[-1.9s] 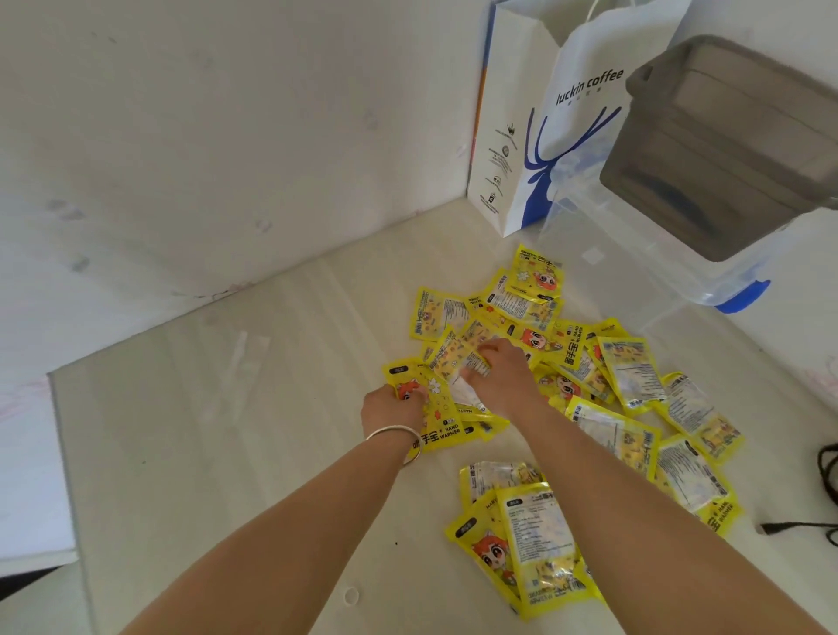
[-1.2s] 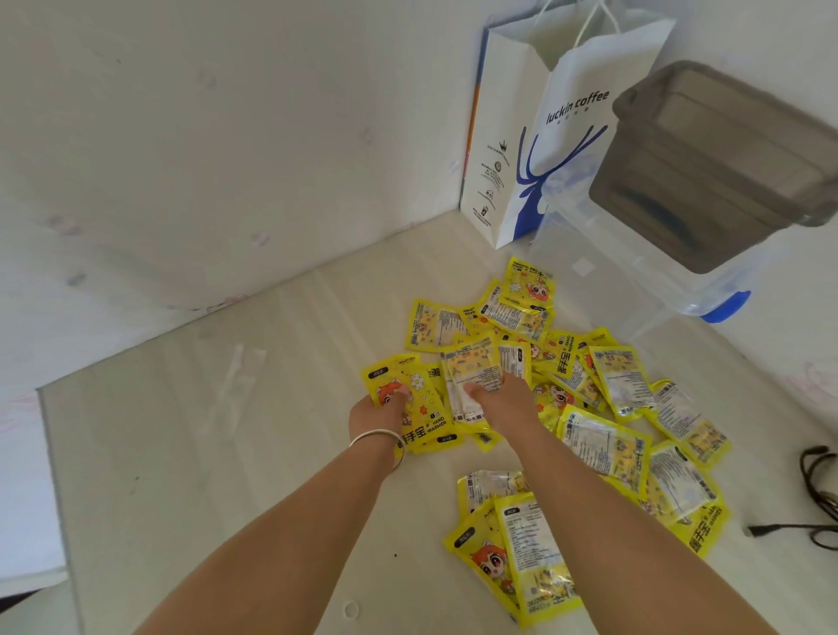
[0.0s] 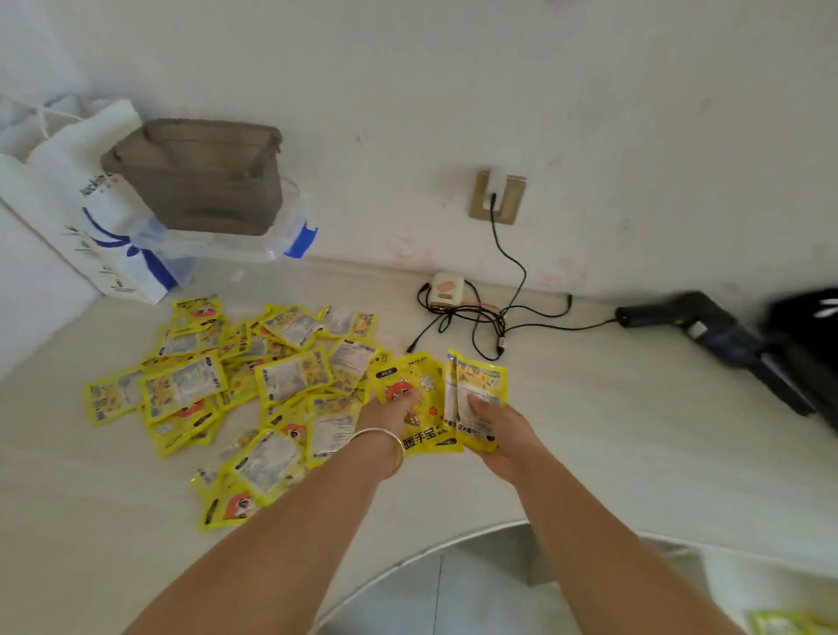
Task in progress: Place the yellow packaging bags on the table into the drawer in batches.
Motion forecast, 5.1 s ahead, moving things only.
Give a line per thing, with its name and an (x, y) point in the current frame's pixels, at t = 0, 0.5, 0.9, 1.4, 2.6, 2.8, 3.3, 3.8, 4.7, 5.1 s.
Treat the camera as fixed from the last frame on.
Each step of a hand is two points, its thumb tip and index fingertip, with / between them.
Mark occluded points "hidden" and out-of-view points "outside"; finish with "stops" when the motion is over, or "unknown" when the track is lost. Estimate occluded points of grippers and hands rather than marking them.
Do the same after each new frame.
bunch of yellow packets: (410, 403) (745, 507) outside outside outside hidden hidden hidden hidden hidden
bunch of yellow packets: (475, 399) (770, 541) outside outside hidden hidden hidden hidden hidden hidden
left hand: (418, 388)/(408, 400) (734, 511)/(736, 503) outside outside outside (758, 507)/(767, 500) (388, 420)/(399, 408) (182, 404)/(198, 390) (202, 389)/(180, 357) (206, 377)/(164, 343)
right hand: (467, 399)/(459, 390) (756, 536)/(753, 526) outside outside outside (801, 532)/(792, 509) (476, 425)/(467, 415) (286, 381)/(279, 382) (201, 346)/(207, 318) (189, 354)/(197, 312)

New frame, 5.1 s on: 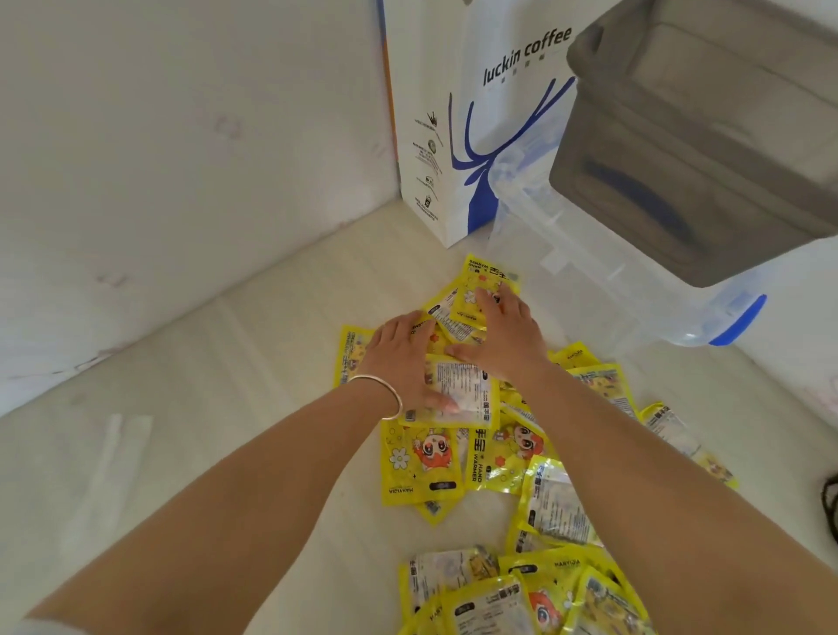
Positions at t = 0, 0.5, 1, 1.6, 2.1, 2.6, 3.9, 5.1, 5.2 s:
bunch of yellow packets: (445, 390) (462, 368) (463, 344) (447, 381) (561, 539) outside outside outside outside
bunch of yellow packets: (484, 291) (482, 303) (504, 308) (579, 360) (718, 523) outside outside outside outside
left hand: (457, 405)/(430, 314) (469, 382)/(447, 290) (471, 354)/(442, 336) (442, 371)/(423, 383) (549, 524)/(517, 530) outside outside outside outside
right hand: (448, 347)/(479, 288) (497, 330)/(490, 291) (507, 320)/(506, 295) (567, 363)/(566, 352) (706, 548)/(690, 498) outside outside outside outside

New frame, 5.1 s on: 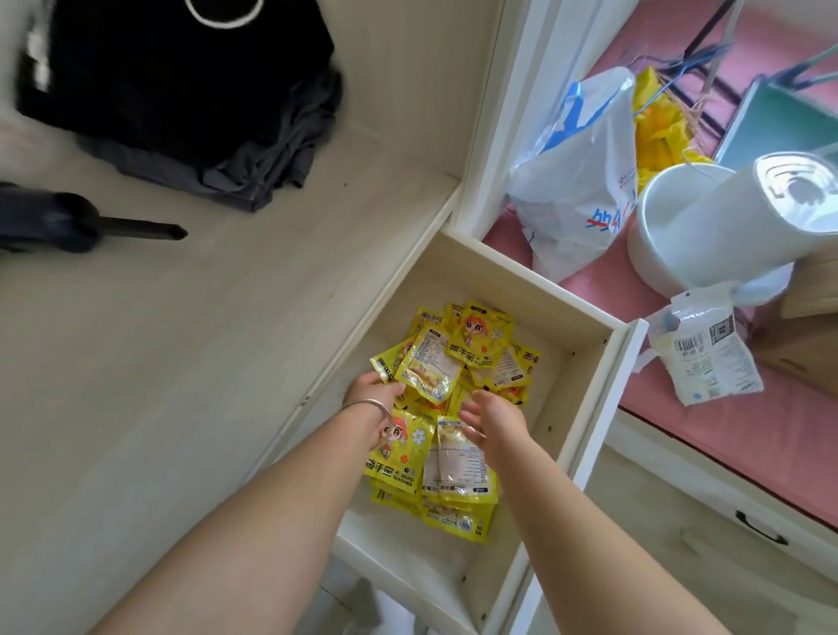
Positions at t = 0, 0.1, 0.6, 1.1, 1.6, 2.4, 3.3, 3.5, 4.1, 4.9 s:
left hand: (405, 385)/(383, 374) (402, 380)/(385, 372) (193, 510)/(190, 477) outside unknown
right hand: (473, 399)/(467, 398) (468, 393)/(460, 392) (267, 458)/(259, 466) outside unknown

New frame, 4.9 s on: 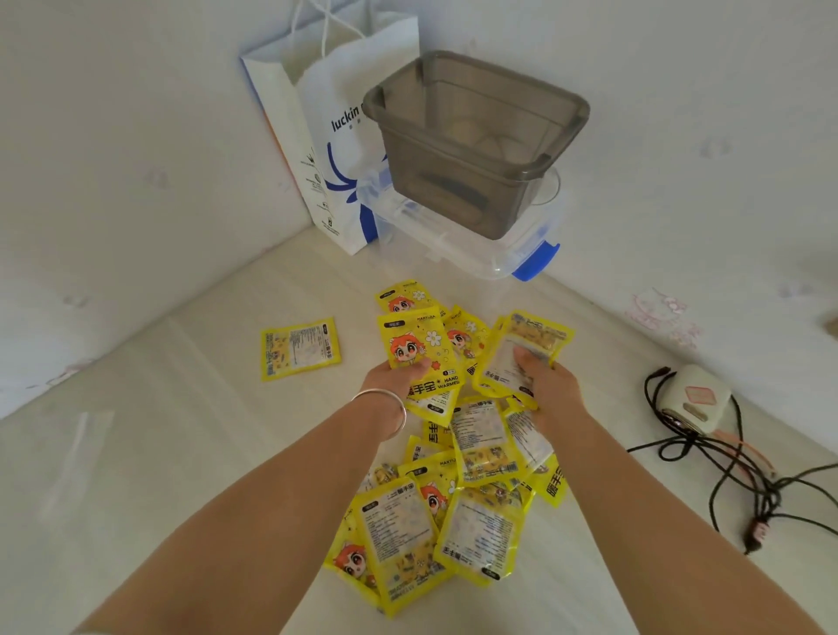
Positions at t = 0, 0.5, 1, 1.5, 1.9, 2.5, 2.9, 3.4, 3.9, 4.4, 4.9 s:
bunch of yellow packets: (420, 356) (474, 440) outside outside outside outside outside outside outside hidden hidden
bunch of yellow packets: (522, 357) (545, 461) outside outside outside outside outside outside hidden hidden hidden
left hand: (432, 362)/(425, 362) (483, 430)/(470, 433) outside outside outside outside outside outside outside outside/(486, 604) (401, 503)/(418, 489)
right hand: (514, 350)/(514, 354) (539, 454)/(534, 437) outside outside outside outside outside outside outside outside (503, 531)/(506, 498)

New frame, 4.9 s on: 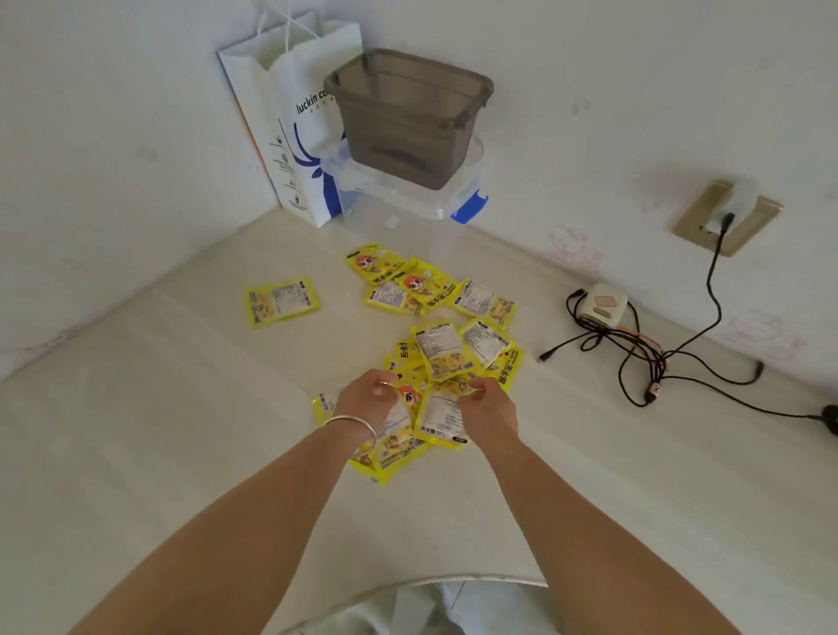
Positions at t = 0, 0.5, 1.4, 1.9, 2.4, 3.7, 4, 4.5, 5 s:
bunch of yellow packets: (443, 350) (441, 350) (388, 308) (296, 294) (296, 292) (444, 299) (535, 363) outside outside
bunch of yellow packets: (375, 264) (375, 264) (375, 264) (373, 259) (368, 263) (485, 302) (595, 393) outside outside
left hand: (384, 389)/(396, 382) (434, 336)/(405, 340) (393, 300)/(392, 300) (293, 285)/(289, 295) (296, 285)/(289, 297) (449, 295)/(445, 303) (545, 349)/(528, 355) outside outside
right hand: (465, 399)/(466, 381) (463, 346)/(511, 335) (395, 288)/(403, 294) (366, 279)/(372, 273) (377, 276)/(375, 260) (474, 336)/(466, 315) (583, 388)/(586, 377) outside outside

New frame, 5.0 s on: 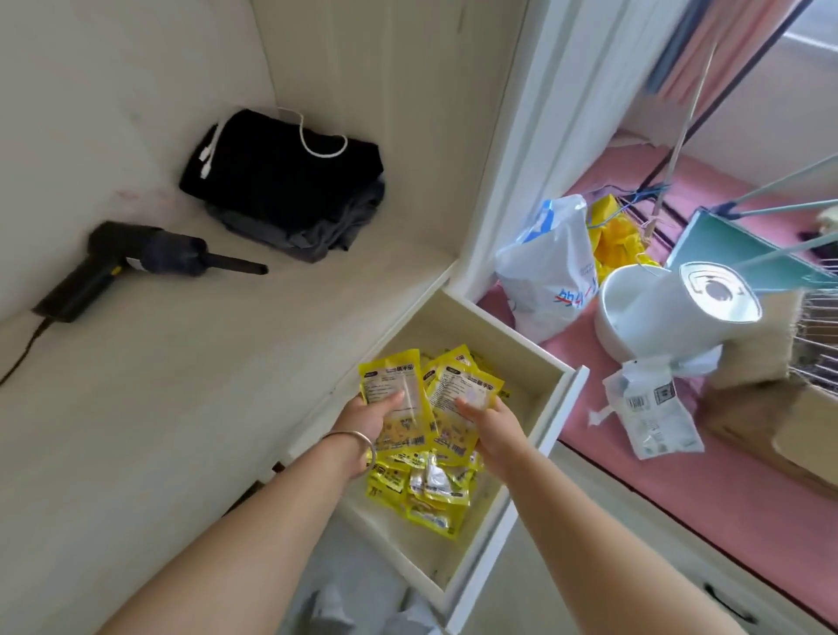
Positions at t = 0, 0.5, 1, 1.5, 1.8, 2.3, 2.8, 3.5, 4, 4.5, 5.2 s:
bunch of yellow packets: (397, 402) (423, 413) (420, 412) (392, 442) (392, 442) hidden hidden hidden hidden hidden hidden
bunch of yellow packets: (460, 402) (469, 437) (458, 431) (464, 429) (464, 429) hidden hidden hidden hidden hidden hidden
left hand: (405, 392)/(400, 396) (419, 418)/(403, 412) (417, 425)/(396, 397) (364, 406)/(349, 384) (171, 512)/(123, 486) outside outside outside outside outside outside
right hand: (451, 401)/(455, 395) (466, 426)/(476, 430) (467, 429)/(493, 416) (371, 397)/(385, 362) (211, 478)/(211, 424) outside outside outside outside outside outside

